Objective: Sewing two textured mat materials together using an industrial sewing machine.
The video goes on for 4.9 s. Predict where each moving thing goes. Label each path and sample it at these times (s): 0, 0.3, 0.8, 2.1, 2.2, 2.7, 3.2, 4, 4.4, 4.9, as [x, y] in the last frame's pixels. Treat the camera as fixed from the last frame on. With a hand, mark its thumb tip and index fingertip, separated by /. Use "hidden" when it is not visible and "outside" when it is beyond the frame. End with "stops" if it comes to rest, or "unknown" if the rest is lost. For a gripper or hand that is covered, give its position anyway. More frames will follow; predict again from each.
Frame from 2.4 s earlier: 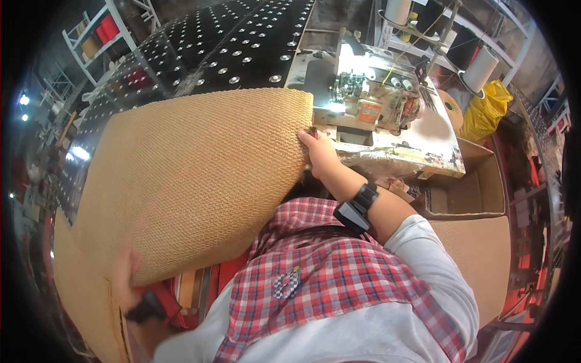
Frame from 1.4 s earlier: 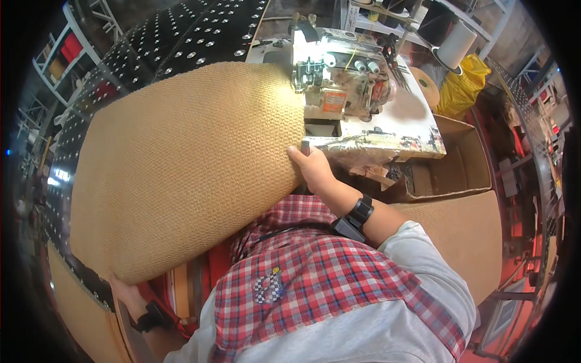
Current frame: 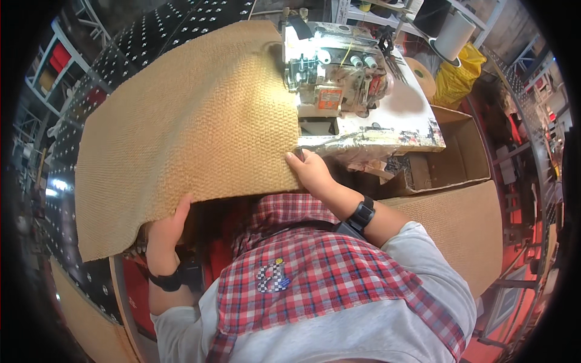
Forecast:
tan woven mat: [186, 132] [180, 105] [178, 81] [185, 127] [192, 120] [187, 130] [186, 135] [190, 129] [200, 137] [209, 133]
small dark thread snips: [300, 155] [302, 150] [307, 152] [297, 128] [300, 127] [300, 128] [299, 129] [298, 166] [300, 172] [293, 166]
left hand: [187, 198]/[178, 185] [179, 157]/[171, 145] [184, 108]/[177, 95] [103, 181]/[103, 178] [105, 174]/[101, 173] [104, 237]/[111, 223] [123, 270]/[127, 251] [138, 270]/[142, 238] [132, 228]/[141, 203] [116, 208]/[127, 184]
right hand: [289, 153]/[290, 160] [291, 150]/[293, 161] [297, 151]/[299, 160] [289, 128]/[285, 134] [288, 127]/[285, 134] [291, 117]/[284, 124] [288, 127]/[282, 132] [283, 177]/[287, 169] [282, 183]/[285, 172] [280, 176]/[283, 172]

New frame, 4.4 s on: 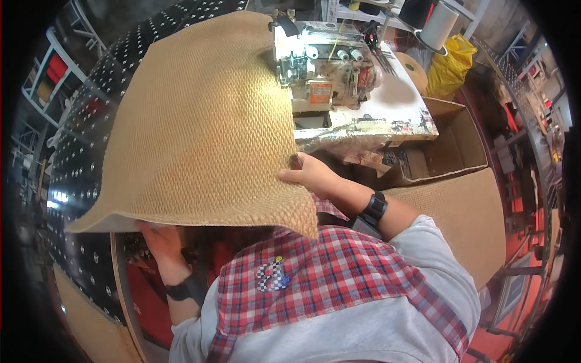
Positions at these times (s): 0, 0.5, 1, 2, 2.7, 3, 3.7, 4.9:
tan woven mat: [200, 132] [209, 128] [203, 109] [196, 65] [205, 107] [202, 107] [188, 118] [184, 112]
small dark thread snips: [296, 162] [290, 157] [295, 142] [301, 141] [296, 116] [299, 118] [297, 117] [296, 138]
left hand: [135, 222]/[143, 199] [120, 202]/[131, 180] [192, 179]/[182, 162] [199, 89]/[190, 77] [217, 191]/[208, 172] [110, 164]/[126, 155] [125, 205]/[130, 196] [178, 167]/[169, 153]
right hand: [280, 173]/[282, 163] [277, 166]/[281, 164] [284, 146]/[284, 146] [290, 142]/[292, 151] [279, 117]/[274, 118] [287, 117]/[281, 121] [285, 116]/[281, 121] [284, 139]/[284, 144]

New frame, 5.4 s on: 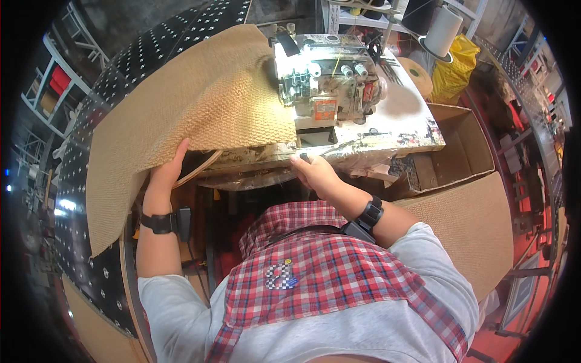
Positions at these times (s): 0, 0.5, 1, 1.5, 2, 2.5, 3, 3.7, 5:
tan woven mat: [182, 109] [176, 96] [193, 166] [188, 149] [191, 148] [191, 159] [189, 148] [190, 145] [206, 108]
small dark thread snips: [304, 158] [304, 153] [294, 144] [296, 140] [297, 137] [299, 133] [297, 133] [296, 162] [305, 163]
left hand: [187, 143]/[176, 131] [194, 114]/[181, 103] [248, 229]/[241, 211] [110, 196]/[107, 196] [119, 247]/[121, 234] [131, 274]/[135, 258] [148, 267]/[150, 250] [148, 270]/[157, 245] [144, 159]/[147, 151]
right hand: [293, 158]/[296, 169] [293, 156]/[296, 165] [279, 147]/[274, 149] [289, 135]/[284, 140] [290, 130]/[284, 137] [287, 131]/[281, 135] [287, 130]/[281, 137] [284, 173]/[290, 174] [294, 168]/[295, 174]

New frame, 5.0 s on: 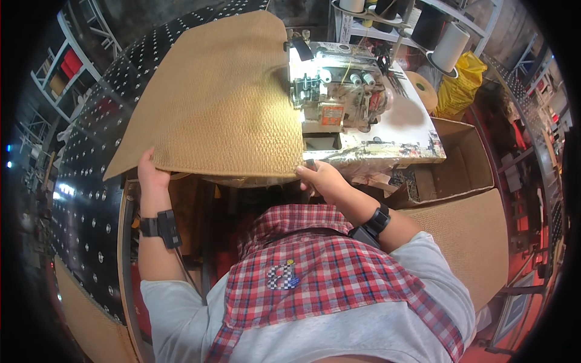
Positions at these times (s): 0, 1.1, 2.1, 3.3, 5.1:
tan woven mat: [218, 104] [221, 62] [213, 55] [202, 53] [434, 133]
small dark thread snips: [310, 164] [350, 134] [276, 96] [278, 97] hidden
left hand: [152, 148]/[156, 141] [172, 105]/[174, 98] [269, 88]/[275, 79] [248, 76]/[256, 74] unknown
right hand: [298, 168]/[299, 174] [339, 131]/[342, 131] [281, 90]/[274, 102] [273, 101]/[282, 96] unknown

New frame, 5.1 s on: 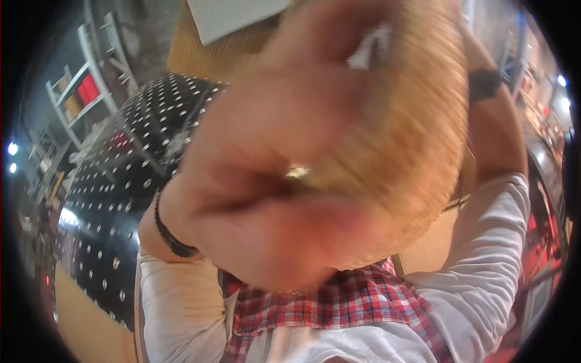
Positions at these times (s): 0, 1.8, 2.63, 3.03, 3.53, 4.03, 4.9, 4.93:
tan woven mat: [399, 118] [444, 252] [455, 266] [457, 227] stops
tan woven mat: [93, 325] hidden hidden [110, 264] [171, 222] [185, 225] [209, 206] [211, 205]
small dark thread snips: hidden hidden hidden [416, 224] [261, 187] [282, 181] [317, 172] [316, 173]
left hand: [369, 195]/[427, 93] [181, 173]/[175, 168] [148, 245]/[144, 242] [146, 199]/[144, 193] [209, 179]/[211, 171] [137, 336]/[147, 345] [130, 290]/[135, 286] [130, 287]/[135, 283]
right hand: outside [473, 280]/[473, 281] [486, 307]/[485, 307] [414, 229]/[413, 227] [255, 191]/[258, 186] [286, 161]/[281, 164] [306, 170]/[304, 173] [306, 173]/[304, 176]

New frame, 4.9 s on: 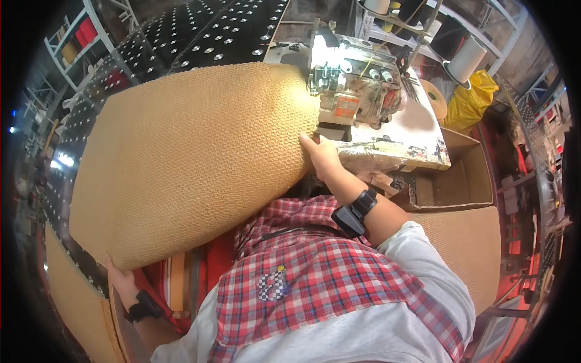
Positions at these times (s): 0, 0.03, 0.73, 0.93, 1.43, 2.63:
tan woven mat: [191, 159] [192, 158] [201, 139] [202, 138] [208, 120] [205, 68]
small dark thread snips: [316, 138] [315, 139] [312, 152] [312, 156] [313, 155] [317, 144]
left hand: [107, 255]/[113, 248] [106, 252]/[112, 245] [104, 226]/[114, 209] [144, 238]/[148, 205] [195, 185]/[186, 167] [219, 80]/[210, 68]
right hand: [303, 135]/[301, 136] [302, 138]/[300, 139] [297, 151]/[296, 152] [297, 154]/[297, 156] [302, 154]/[301, 159] [307, 144]/[303, 150]

